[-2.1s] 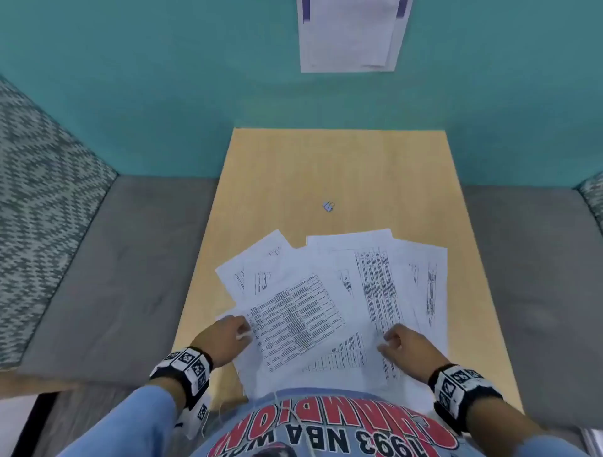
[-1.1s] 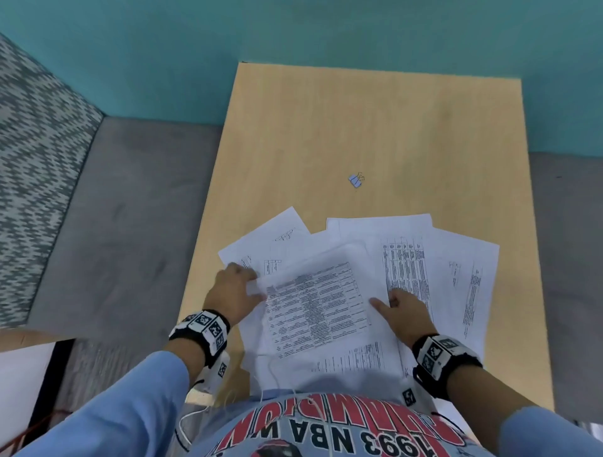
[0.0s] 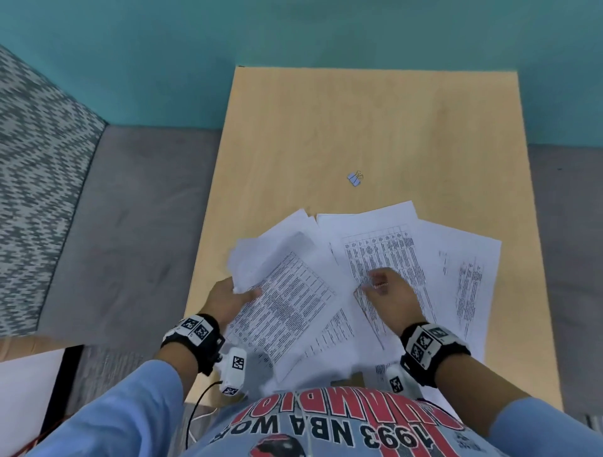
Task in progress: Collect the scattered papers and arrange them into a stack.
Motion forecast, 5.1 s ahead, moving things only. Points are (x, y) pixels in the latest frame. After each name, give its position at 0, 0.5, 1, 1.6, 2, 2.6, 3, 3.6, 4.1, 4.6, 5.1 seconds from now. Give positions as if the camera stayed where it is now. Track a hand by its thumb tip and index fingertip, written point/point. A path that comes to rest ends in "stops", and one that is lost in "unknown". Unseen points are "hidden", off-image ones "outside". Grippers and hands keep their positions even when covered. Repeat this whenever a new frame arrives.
stack of printed papers: (283, 302) (268, 299) (252, 280) (312, 265) (352, 253) (354, 229) (368, 231) (382, 252) (391, 290) (373, 271) (380, 254)
few printed sheets: (388, 273) (387, 284) (406, 325) stops
left hand: (263, 289)/(254, 278) (244, 283)/(239, 277) (209, 264)/(204, 255) (263, 262)/(264, 237) (295, 269)/(292, 272) (296, 241)/(292, 219) (312, 247)/(308, 221) (347, 278)/(331, 248) (368, 274)/(377, 231) (306, 244)/(306, 222) (318, 278)/(317, 267)
right hand: (365, 286)/(371, 276) (403, 306)/(438, 286) (390, 294)/(416, 270) (378, 266)/(374, 244) (388, 270)/(389, 268) (413, 250)/(416, 253) (426, 248)/(428, 244) (421, 272)/(425, 265) (429, 278)/(425, 290) (502, 290)/(504, 253) (443, 284)/(445, 281)

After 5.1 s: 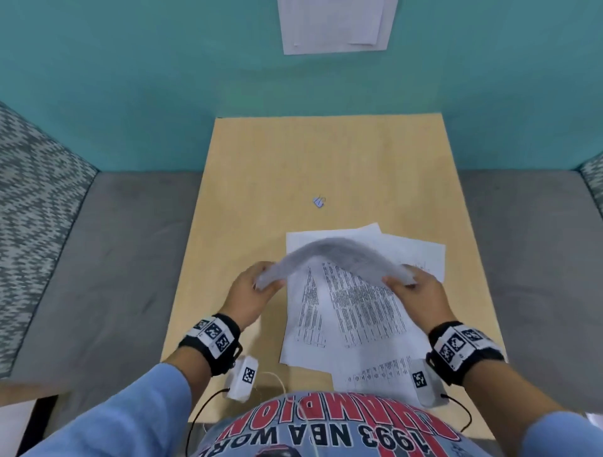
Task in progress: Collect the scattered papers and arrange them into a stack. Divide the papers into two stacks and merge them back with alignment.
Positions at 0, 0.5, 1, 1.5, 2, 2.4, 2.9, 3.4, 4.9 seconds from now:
stack of printed papers: (334, 254) (327, 256) (331, 259) (318, 266) (337, 263) (337, 260) (335, 263) (265, 268) (226, 286)
left hand: (284, 278)/(283, 269) (272, 276)/(270, 269) (271, 274)/(271, 266) (290, 246)/(302, 232) (307, 268)/(305, 250) (319, 264)/(314, 245) (314, 276)/(310, 271) (244, 269)/(240, 272) (206, 287)/(204, 281)
right hand: (387, 275)/(390, 273) (386, 280)/(386, 283) (390, 280)/(392, 268) (349, 263)/(334, 260) (370, 265)/(370, 253) (364, 263)/(369, 269) (357, 269)/(361, 279) (373, 292)/(406, 276) (395, 306)/(405, 298)

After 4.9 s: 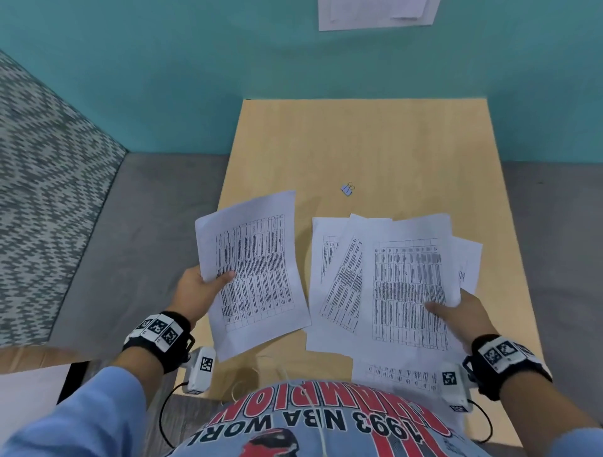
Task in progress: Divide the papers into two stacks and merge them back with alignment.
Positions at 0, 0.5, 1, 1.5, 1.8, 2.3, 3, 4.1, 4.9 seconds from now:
stack of printed papers: (253, 271) (244, 279) (246, 280) (248, 279) (253, 280) (264, 266) (372, 227) (363, 234) (241, 246)
few printed sheets: (405, 290) (347, 289) (337, 286) (352, 290) (379, 282) (475, 286) hidden hidden hidden
few printed sheets: (466, 269) (466, 269) (466, 269) (466, 269) (466, 269) (466, 269) (466, 269) (466, 269) (357, 288)
left hand: (233, 271)/(231, 265) (223, 279)/(221, 275) (224, 280)/(222, 277) (226, 279)/(224, 277) (230, 276)/(227, 280) (268, 255)/(266, 254) (312, 233)/(314, 219) (321, 238)/(317, 221) (221, 250)/(219, 243)
right hand: (426, 302)/(437, 295) (377, 292)/(389, 291) (376, 296)/(383, 286) (385, 299)/(392, 296) (393, 281)/(406, 281) (441, 260)/(432, 235) (407, 241)/(408, 218) (403, 239)/(406, 233) (350, 294)/(373, 286)

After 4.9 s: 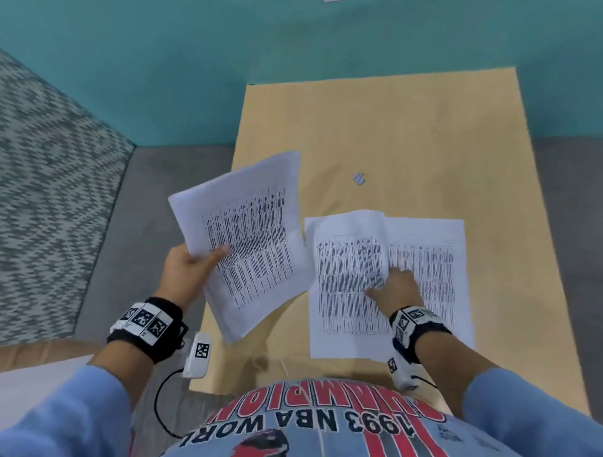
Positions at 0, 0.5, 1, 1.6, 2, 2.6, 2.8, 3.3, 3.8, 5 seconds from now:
stack of printed papers: (248, 245) (255, 246) (274, 258) (276, 271) (317, 275) (387, 264) (404, 222) (389, 238) (386, 250) (375, 270)
few printed sheets: (372, 285) (401, 278) (427, 301) (458, 294) (500, 268) hidden hidden hidden hidden hidden
left hand: (227, 249)/(225, 242) (234, 247)/(232, 243) (253, 259)/(251, 255) (253, 266)/(251, 264) (297, 266)/(291, 262) (335, 254)/(330, 238) (323, 247)/(324, 232) (333, 252)/(331, 238) (330, 256)/(330, 248) (327, 242)/(327, 254)
right hand: (364, 289)/(389, 280) (419, 285)/(426, 294) (456, 306)/(473, 301) (474, 299)/(494, 284) (512, 286)/(507, 256) (432, 278)/(427, 248) (437, 264)/(443, 233) (423, 256)/(427, 242) (426, 262)/(431, 245) (451, 270)/(462, 256)

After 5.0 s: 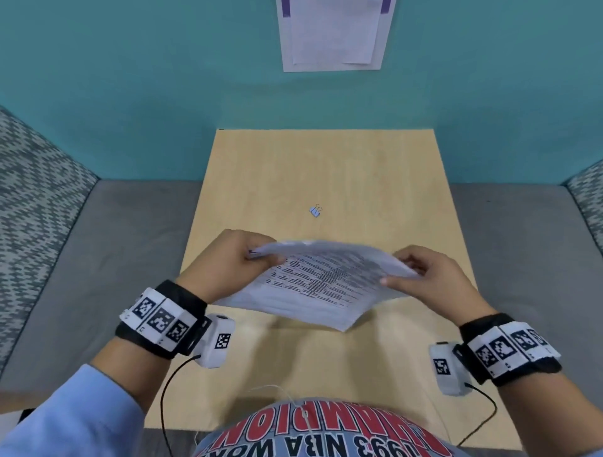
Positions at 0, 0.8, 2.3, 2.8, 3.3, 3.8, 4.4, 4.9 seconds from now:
stack of printed papers: (320, 281) (323, 260) (324, 277) (328, 283) (311, 285) (335, 257) (330, 254) (323, 271)
left hand: (280, 257)/(280, 268) (259, 278)/(272, 269) (317, 272)/(324, 255) (270, 253)/(268, 261) (316, 238)/(318, 238) (312, 256)/(312, 240) (296, 223)/(306, 231) (289, 199)/(283, 233)
right hand: (381, 280)/(389, 268) (377, 267)/(376, 266) (377, 286)/(365, 278) (392, 284)/(389, 284) (326, 259)/(324, 257) (357, 255)/(356, 242) (368, 235)/(357, 234) (383, 212)/(367, 229)

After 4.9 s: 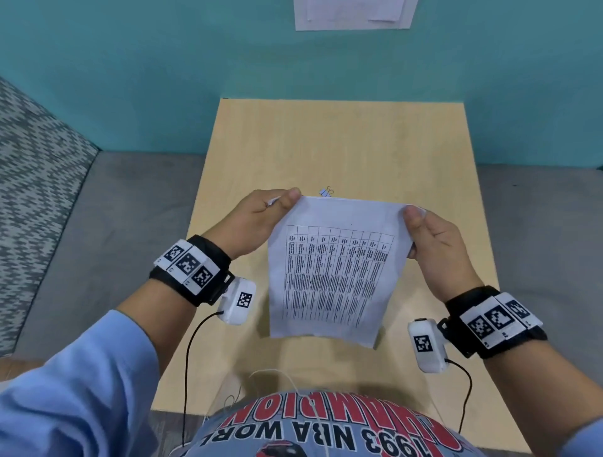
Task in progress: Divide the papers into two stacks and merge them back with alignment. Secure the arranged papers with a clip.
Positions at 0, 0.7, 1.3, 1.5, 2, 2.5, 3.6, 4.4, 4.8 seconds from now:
stack of printed papers: (334, 271) (328, 281) (288, 278) (271, 282) (267, 277) (284, 271) (322, 297) (311, 305) (302, 303)
small blue binder clip: (326, 192) (326, 192) (326, 192) (326, 192) (327, 194) (367, 221) (434, 250) (440, 289) (409, 260)
left hand: (298, 188)/(290, 225) (300, 275)/(303, 274) (267, 271)/(267, 282) (250, 275)/(250, 286) (244, 273)/(240, 292) (260, 267)/(261, 279) (280, 301)/(233, 322) (213, 309)/(254, 298) (209, 300)/(238, 298)
right hand: (408, 207)/(387, 225) (396, 198)/(381, 203) (337, 229)/(341, 236) (338, 196)/(346, 199) (331, 189)/(330, 193) (369, 228)/(376, 218) (435, 263)/(444, 251) (453, 299)/(466, 302) (420, 330)/(443, 279)

